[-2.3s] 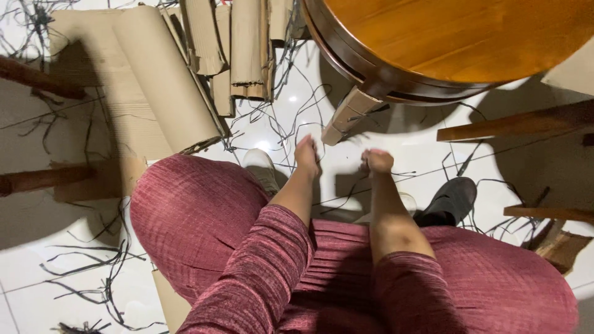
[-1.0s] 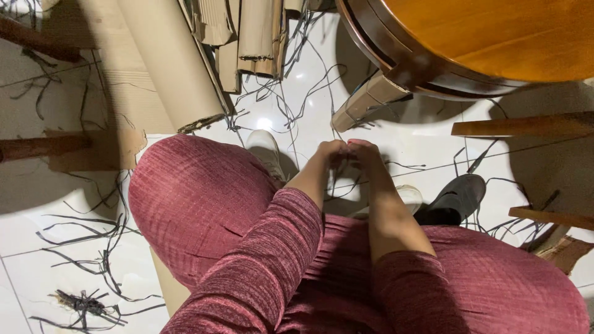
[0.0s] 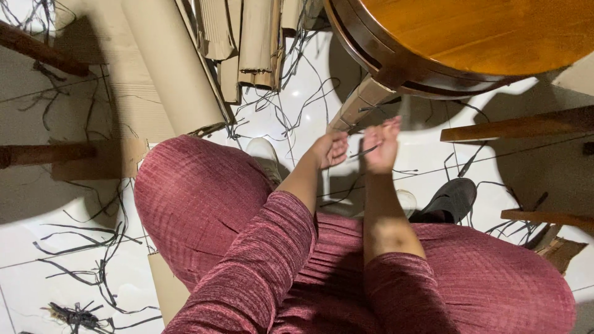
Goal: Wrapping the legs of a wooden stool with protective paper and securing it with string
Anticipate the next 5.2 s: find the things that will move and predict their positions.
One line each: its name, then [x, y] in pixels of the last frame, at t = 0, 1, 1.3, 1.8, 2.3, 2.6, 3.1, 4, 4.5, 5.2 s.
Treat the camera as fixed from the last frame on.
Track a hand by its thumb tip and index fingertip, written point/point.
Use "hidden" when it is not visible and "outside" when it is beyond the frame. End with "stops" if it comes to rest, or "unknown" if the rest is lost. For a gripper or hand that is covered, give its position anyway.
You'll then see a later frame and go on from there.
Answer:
black plastic string: [355, 134] [351, 188] [333, 121] [352, 132] [345, 144] [338, 148] [338, 143] [338, 146] [333, 154] [336, 156]
short black plastic string: [366, 151] [383, 150] [394, 149] [372, 125] hidden hidden hidden hidden hidden hidden
left hand: [344, 132]/[346, 135] [348, 195]/[341, 200] [325, 121]/[322, 109] [349, 103]/[344, 99] [324, 139]/[325, 136] [326, 142]/[326, 145] [336, 147]/[333, 148] [337, 148]/[331, 151] [343, 160]/[329, 159] [342, 157]/[337, 161]
right hand: [392, 123]/[402, 116] [422, 138]/[430, 135] [415, 132]/[424, 122] [370, 124]/[366, 121] [356, 134]/[358, 139] [346, 156]/[343, 159] [334, 162]/[330, 155] [343, 145]/[342, 142] [338, 146]/[335, 140] [346, 149]/[351, 144]

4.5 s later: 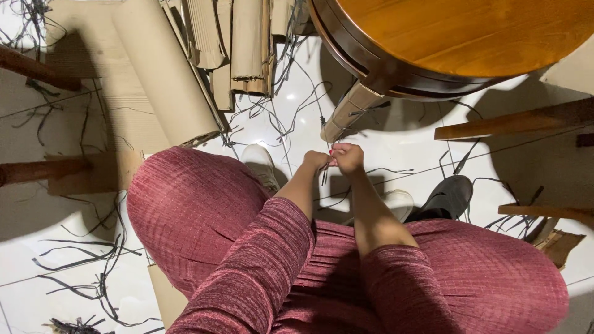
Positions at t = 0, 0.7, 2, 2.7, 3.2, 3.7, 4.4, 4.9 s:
left hand: [339, 165]/[326, 164] [338, 162]/[333, 166] [307, 140]/[311, 137] [303, 145]/[307, 144] [307, 139]/[308, 142] [324, 151]/[320, 151] stops
right hand: [333, 151]/[331, 145] [341, 153]/[347, 148] [362, 151]/[356, 160] [333, 150]/[333, 153] [339, 147]/[343, 150] [337, 146]/[335, 149] [328, 152]/[326, 152] [321, 156]/[321, 159]

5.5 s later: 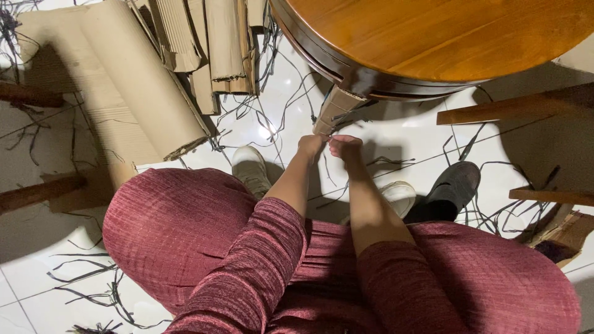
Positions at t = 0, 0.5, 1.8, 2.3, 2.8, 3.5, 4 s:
right hand: [330, 141]/[334, 137] [332, 138]/[335, 134] [334, 141]/[337, 132] [335, 141]/[341, 130] [342, 130]/[341, 125] [338, 130]/[340, 128] [342, 132]/[338, 132]

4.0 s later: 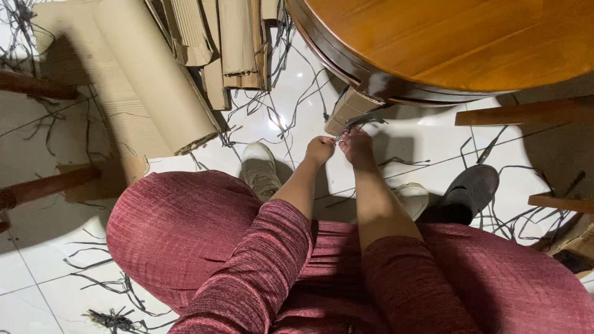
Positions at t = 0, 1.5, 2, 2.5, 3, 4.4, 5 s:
round-seat wooden stool: [441, 45] [441, 45] [441, 45] [441, 45] [441, 45] [441, 75] [427, 78]
black plastic string: [340, 136] [347, 124] [355, 125] [355, 125] [358, 110] hidden hidden
short black plastic string: hidden hidden hidden hidden hidden [398, 179] [381, 172]
left hand: [331, 144]/[333, 144] [322, 124]/[324, 125] [337, 131]/[337, 128] [337, 129]/[338, 126] [333, 115]/[333, 112] [279, 100]/[292, 89] [233, 104]/[261, 90]
right hand: [352, 129]/[348, 129] [390, 118]/[389, 117] [345, 136]/[363, 133] [336, 155]/[364, 138] [393, 113]/[389, 120] [422, 156]/[400, 170] [389, 159]/[372, 147]

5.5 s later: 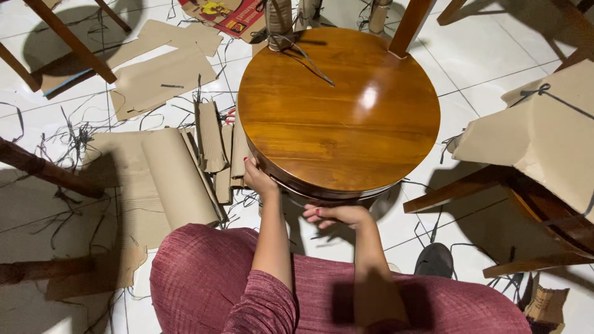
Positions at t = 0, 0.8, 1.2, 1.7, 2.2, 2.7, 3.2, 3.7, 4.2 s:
round-seat wooden stool: [339, 113] [344, 102] [346, 101] [357, 108] [369, 93] [368, 83] [369, 84] [364, 83] [359, 78]
left hand: [249, 157]/[263, 152] [253, 154]/[265, 158] [251, 157]/[263, 159] [259, 150]/[272, 152] [269, 126]/[282, 131] [278, 123]/[273, 111] [291, 125]/[284, 109] [285, 125]/[280, 109] [282, 126]/[274, 113]
right hand: [319, 213]/[313, 212] [419, 164]/[413, 168] [425, 146]/[406, 147] [443, 149]/[423, 149] [468, 151]/[448, 149] [455, 148]/[440, 147] [455, 147]/[441, 150] [434, 155]/[425, 160] [413, 168]/[411, 176]

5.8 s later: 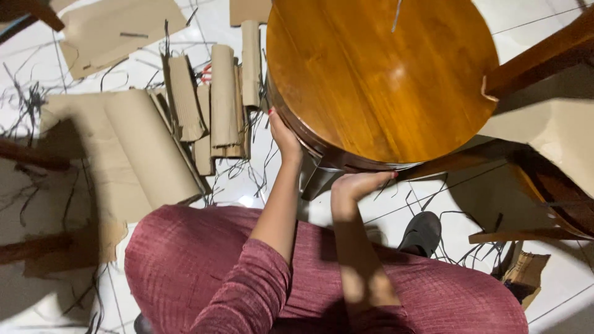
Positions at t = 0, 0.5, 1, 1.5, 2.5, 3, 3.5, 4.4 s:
round-seat wooden stool: [382, 76] [404, 64] stops
short black plastic string: hidden [320, 216] [328, 224] [321, 204] [330, 190] hidden hidden hidden
rolled cardboard sleeve: [223, 96] [223, 96] [221, 89] [227, 99] [326, 287] [355, 291] [359, 209] [346, 175]
left hand: [273, 110]/[279, 101] [266, 149]/[262, 146] [263, 144]/[252, 143] [262, 144]/[262, 151] [283, 196]/[302, 192] [316, 194]/[333, 207] [318, 161]/[327, 151] [336, 148]/[331, 134]
right hand: [386, 183]/[386, 172] [335, 196]/[334, 200] [346, 197]/[345, 199] [319, 198]/[319, 203] [320, 205]/[323, 176] [328, 218]/[320, 182] [366, 171]/[379, 173] [388, 174]/[396, 177]

